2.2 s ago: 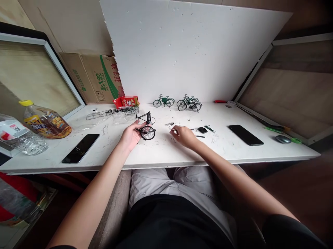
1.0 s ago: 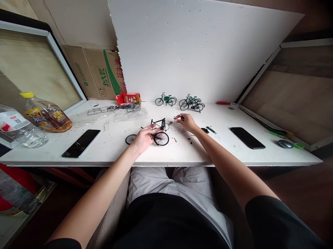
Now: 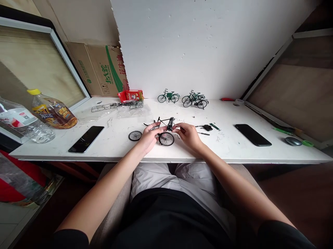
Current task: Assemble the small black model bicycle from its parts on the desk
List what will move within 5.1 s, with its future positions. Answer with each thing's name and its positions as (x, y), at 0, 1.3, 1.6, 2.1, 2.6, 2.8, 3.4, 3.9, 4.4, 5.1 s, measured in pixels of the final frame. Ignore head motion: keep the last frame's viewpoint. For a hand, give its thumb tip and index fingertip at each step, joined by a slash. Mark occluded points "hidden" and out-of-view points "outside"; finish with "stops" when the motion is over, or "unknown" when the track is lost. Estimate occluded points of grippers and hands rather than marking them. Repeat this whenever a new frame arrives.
black model bicycle frame with rear wheel: (164, 131) (168, 130) (168, 130) (174, 130) (170, 130) (169, 134) (168, 134) (167, 135) (166, 137) (157, 131)
left hand: (164, 130)/(160, 123) (162, 123)/(166, 120) (162, 124)/(161, 117) (171, 129)/(161, 116) (174, 138)/(170, 125) (170, 134)/(167, 132) (167, 125)/(166, 126) (169, 129)/(166, 127) (170, 131)/(166, 129) (159, 124)/(155, 124)
right hand: (173, 129)/(173, 129) (177, 128)/(175, 126) (179, 121)/(179, 124) (186, 120)/(184, 124) (181, 125)/(179, 125) (177, 126)/(176, 125) (172, 128)/(171, 127) (172, 132)/(169, 130) (171, 134)/(167, 131) (183, 124)/(184, 127)

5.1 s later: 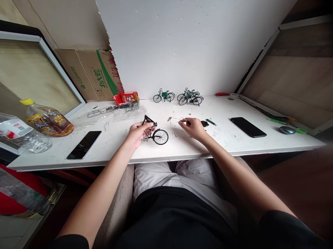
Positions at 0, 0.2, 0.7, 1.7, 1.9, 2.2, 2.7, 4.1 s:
black model bicycle frame with rear wheel: (153, 131) (153, 131) (157, 139) (162, 138) (158, 136) (156, 136) (156, 136) (159, 136)
small thin black screwdriver: (184, 121) (186, 121) (185, 116) (182, 118) (186, 116) (176, 118) (173, 118) (161, 123)
left hand: (155, 124)/(151, 124) (154, 124)/(151, 124) (159, 130)/(158, 130) (164, 131)/(161, 130) (161, 130)/(158, 128) stops
right hand: (179, 122)/(180, 125) (181, 121)/(182, 125) (174, 120)/(173, 123) (173, 120)/(173, 123) (178, 118)/(179, 121) (173, 120)/(173, 121) (171, 121)/(171, 121) (159, 128)/(165, 130)

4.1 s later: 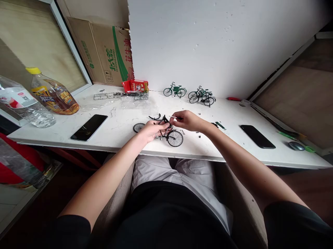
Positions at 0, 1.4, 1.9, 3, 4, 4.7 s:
black model bicycle frame with rear wheel: (169, 131) (164, 124) (160, 122) (163, 124) (170, 128) (170, 130)
small thin black screwdriver: (174, 118) (181, 111) (188, 124) (188, 132) hidden hidden
left hand: (170, 125)/(168, 123) (163, 117)/(162, 117) (159, 114)/(158, 114) (162, 116)/(161, 116) (172, 121)/(168, 120) (173, 123)/(169, 121)
right hand: (171, 122)/(176, 126) (173, 113)/(175, 117) (186, 125)/(184, 129) (175, 170)/(173, 172) (181, 125)/(183, 123) (171, 122)/(171, 119)

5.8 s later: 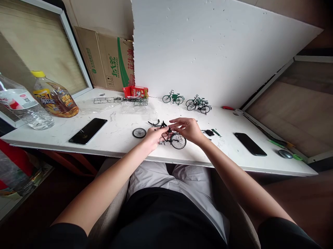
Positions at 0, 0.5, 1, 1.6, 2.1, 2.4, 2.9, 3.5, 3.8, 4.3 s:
small thin black screwdriver: (187, 138) (187, 138) (187, 138) (187, 138) (187, 138) (187, 138) (187, 138) (187, 138) (189, 138) (185, 125)
right hand: (172, 128)/(169, 123) (173, 129)/(171, 114) (173, 129)/(172, 129) (172, 129)/(172, 129) (173, 130)/(171, 131) (173, 130)/(171, 131) (173, 130)/(172, 132) (180, 124)/(177, 125) (189, 138)/(187, 137) (189, 124)/(189, 123)

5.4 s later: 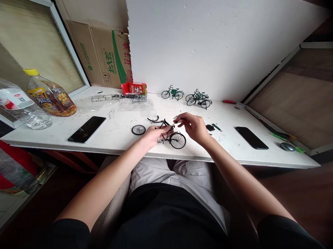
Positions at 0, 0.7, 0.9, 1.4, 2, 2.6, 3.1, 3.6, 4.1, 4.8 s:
black model bicycle frame with rear wheel: (171, 135) (170, 131) (167, 128) (166, 123) (168, 124) stops
small thin black screwdriver: (178, 122) (176, 122) (176, 123) (176, 123) (181, 127) stops
left hand: (172, 127)/(170, 127) (173, 122)/(168, 124) (171, 120)/(166, 123) (172, 121)/(169, 125) (174, 123)/(171, 126) (173, 124)/(169, 127) (175, 125)/(170, 124) stops
right hand: (184, 121)/(176, 121) (179, 124)/(174, 123) (178, 126)/(174, 122) (182, 131)/(178, 127) (182, 130)/(186, 137) (183, 130)/(185, 136) (182, 129)/(185, 137) (183, 131)/(184, 134) (183, 130)/(184, 135) (181, 132)/(183, 137)

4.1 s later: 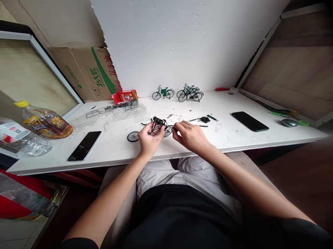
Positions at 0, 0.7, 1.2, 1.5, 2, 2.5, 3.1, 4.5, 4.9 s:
black model bicycle frame with rear wheel: (160, 127) (160, 127) (161, 128) (162, 129) (162, 129) (173, 136) (177, 140) (177, 143) (177, 143)
small thin black screwdriver: (172, 127) (171, 127) (172, 128) (172, 128) (172, 128) (181, 120) (180, 124) (177, 127) (177, 127)
left hand: (165, 127)/(162, 127) (165, 127)/(162, 126) (166, 127)/(163, 127) (167, 128)/(164, 129) (167, 128)/(165, 128) (172, 128)/(170, 128) (177, 133)/(174, 131) (178, 135)/(176, 136) (179, 135)/(176, 135)
right hand: (174, 129)/(176, 133) (172, 130)/(175, 135) (175, 131)/(178, 136) (176, 131)/(178, 136) (174, 130)/(178, 135) (179, 119)/(181, 121) (177, 122)/(176, 123) (182, 126)/(170, 126) (183, 125)/(171, 126)

